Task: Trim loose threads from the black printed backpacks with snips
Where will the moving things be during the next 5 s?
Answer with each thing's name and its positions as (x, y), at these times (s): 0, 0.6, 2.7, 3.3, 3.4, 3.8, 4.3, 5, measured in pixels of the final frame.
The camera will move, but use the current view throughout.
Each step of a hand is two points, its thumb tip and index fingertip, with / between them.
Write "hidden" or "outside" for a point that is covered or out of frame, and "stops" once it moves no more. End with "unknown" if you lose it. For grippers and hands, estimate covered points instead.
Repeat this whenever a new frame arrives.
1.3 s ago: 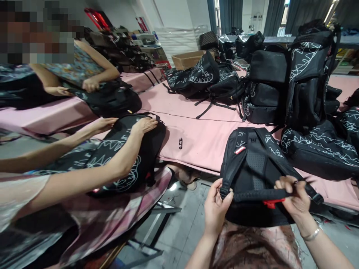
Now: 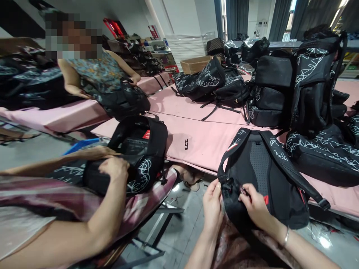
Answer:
thread snips with red tag: (245, 193) (241, 182) (243, 196) (258, 200) (257, 199) (259, 201) (270, 206) (261, 202)
left hand: (223, 183)/(223, 180) (227, 185)/(227, 180) (201, 213)/(202, 196) (248, 212)/(244, 184) (249, 211)/(244, 184) (251, 212)/(247, 184) (248, 200)/(248, 212) (258, 211)/(251, 221)
right hand: (242, 195)/(240, 192) (249, 184)/(244, 178) (238, 198)/(240, 194) (260, 202)/(256, 199) (261, 200)/(258, 200) (262, 201)/(258, 202) (274, 208)/(270, 200) (269, 202)/(263, 199)

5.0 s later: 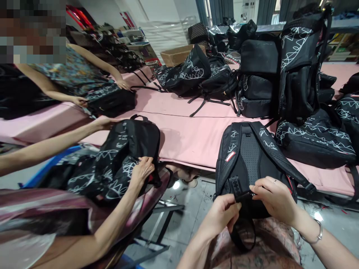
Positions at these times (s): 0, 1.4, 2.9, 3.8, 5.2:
black printed backpack: (252, 167) (253, 168) (236, 174) stops
thread snips with red tag: (248, 194) (317, 184) (265, 187) (273, 190) (276, 187)
left hand: (244, 204)/(239, 214) (235, 202)/(238, 213) (251, 190)/(251, 195) (251, 188)/(252, 195) (246, 175)/(245, 176)
right hand: (256, 194)/(250, 192) (308, 189)/(304, 183) (269, 189)/(268, 185) (278, 193)/(276, 190) (279, 190)/(277, 185)

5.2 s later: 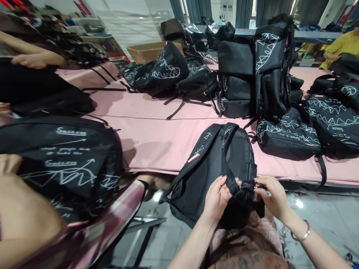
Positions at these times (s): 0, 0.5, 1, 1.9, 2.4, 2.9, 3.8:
thread snips with red tag: (255, 185) (248, 183) (256, 180) (249, 184) (257, 187) (251, 185) (246, 188)
left hand: (226, 177)/(226, 178) (228, 179)/(226, 180) (229, 179)/(229, 180) (231, 180)/(229, 181) stops
right hand: (258, 188)/(256, 183) (252, 188)/(249, 183) (256, 180)/(254, 178) (252, 186)/(249, 185) (258, 190)/(257, 187) (254, 187)/(252, 183) (251, 188)/(252, 191)

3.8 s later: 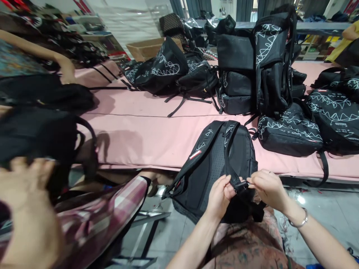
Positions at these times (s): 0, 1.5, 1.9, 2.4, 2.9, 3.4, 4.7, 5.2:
thread snips with red tag: (246, 184) (250, 184) (254, 182) (249, 186) (249, 192) (254, 190) (249, 188) (247, 185)
left hand: (233, 177)/(227, 180) (229, 173)/(226, 180) (223, 170)/(222, 173) (229, 180)/(225, 176) (235, 180)/(232, 190) (243, 188)/(240, 186) (238, 186)/(236, 187) (224, 183)/(230, 183)
right hand: (251, 184)/(251, 187) (252, 186)/(254, 186) (248, 186)/(244, 179) (238, 189)/(241, 190) (243, 195)/(242, 196) (242, 196)/(244, 190) (243, 195)/(242, 185) (240, 186)/(241, 187)

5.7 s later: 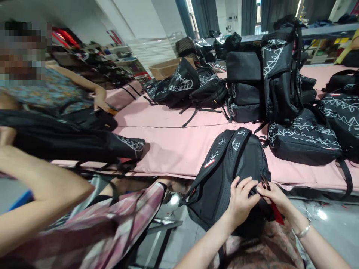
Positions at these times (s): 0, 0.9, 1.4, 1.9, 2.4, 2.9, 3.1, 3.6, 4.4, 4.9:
black printed backpack: (231, 179) (229, 186) (230, 181) (231, 181) (231, 180) (231, 181) (230, 180) (231, 182) (230, 184) (233, 191)
thread snips with red tag: (266, 187) (280, 188) (256, 194) (252, 194) (255, 193) (264, 191) (264, 187) (260, 192) (260, 197) (269, 184)
left hand: (255, 194)/(260, 196) (220, 193)/(227, 194) (243, 198)/(248, 204) (249, 201)/(252, 209) (248, 199)/(251, 207) (242, 196)/(247, 203) (250, 202)/(255, 212) (243, 196)/(242, 192) (222, 182)/(226, 180) (235, 175)/(236, 171)
right hand: (257, 188)/(260, 191) (278, 194)/(277, 185) (263, 195)/(257, 193) (260, 195)/(255, 195) (262, 195)/(258, 194) (263, 191)/(259, 188) (254, 192)/(253, 190) (263, 192)/(260, 188) (263, 199)/(261, 198) (268, 184)/(265, 178)

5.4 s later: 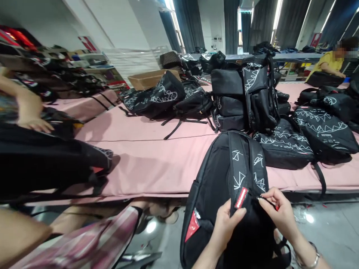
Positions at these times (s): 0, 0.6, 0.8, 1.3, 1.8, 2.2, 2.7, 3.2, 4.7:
thread snips with red tag: (263, 198) (263, 199) (264, 199) (266, 191) (270, 188) (269, 184) (265, 188) (258, 196) (254, 188)
left hand: (246, 209)/(246, 200) (247, 210)/(246, 199) (248, 211)/(248, 203) (248, 219)/(247, 220) (255, 232)/(256, 226) (255, 229)/(256, 225) (255, 226)/(257, 221) (255, 224)/(256, 219) (246, 220)/(244, 217)
right hand: (259, 200)/(263, 200) (259, 198)/(262, 202) (259, 199)/(263, 199) (263, 195)/(267, 192) (269, 203)/(269, 194) (269, 198)/(270, 189) (264, 204)/(264, 194) (256, 215)/(258, 204) (259, 188)/(254, 183)

